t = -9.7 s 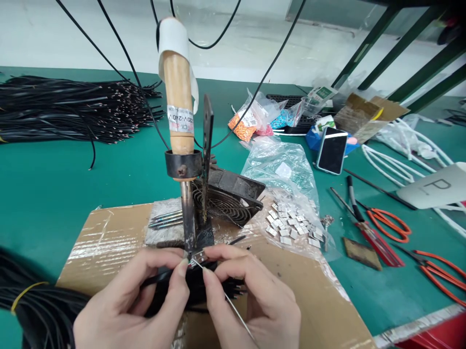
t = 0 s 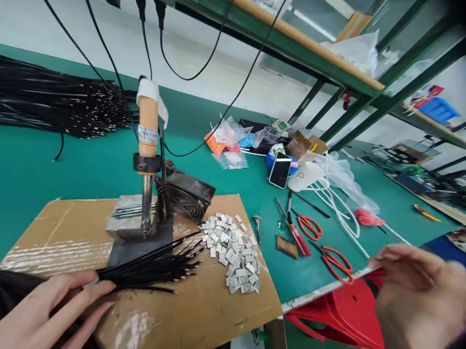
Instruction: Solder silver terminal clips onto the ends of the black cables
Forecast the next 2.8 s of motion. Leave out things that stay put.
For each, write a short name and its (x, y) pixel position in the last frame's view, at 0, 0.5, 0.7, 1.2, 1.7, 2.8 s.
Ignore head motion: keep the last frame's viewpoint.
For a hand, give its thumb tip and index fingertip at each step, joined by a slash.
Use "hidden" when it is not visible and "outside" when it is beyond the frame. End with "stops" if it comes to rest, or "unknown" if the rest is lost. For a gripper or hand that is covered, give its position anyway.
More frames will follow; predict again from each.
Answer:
silver solder wire: hidden (327, 315) (320, 297) (266, 303) (185, 313) (179, 307)
small metal scraper tool: (258, 228) (258, 228) (258, 228) (220, 248) (161, 257) (162, 257)

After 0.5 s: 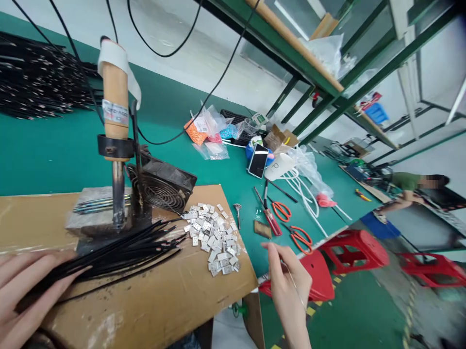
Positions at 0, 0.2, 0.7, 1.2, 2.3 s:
silver solder wire: (293, 281) (288, 268) (245, 280) (167, 302) (161, 298)
small metal scraper tool: (238, 215) (238, 215) (202, 237) (138, 251) (140, 252)
right hand: (271, 245)/(262, 251) (254, 227)/(256, 229) (204, 244)/(203, 246) (148, 270)/(135, 272) (146, 269)/(137, 269)

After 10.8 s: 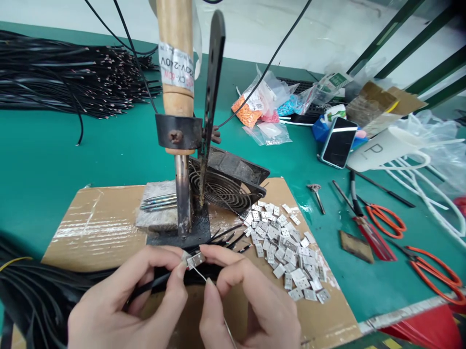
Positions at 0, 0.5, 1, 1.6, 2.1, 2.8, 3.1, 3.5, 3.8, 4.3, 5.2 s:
silver solder wire: hidden (223, 304) (221, 295) (221, 293) (220, 292) (220, 293) (218, 294) (217, 296) stops
silver terminal clip: hidden (191, 249) (189, 238) stops
black cable: hidden (146, 275) (142, 263) (142, 261) (140, 263) (142, 266) (141, 266) (139, 266) (141, 265) (141, 263) (141, 261)

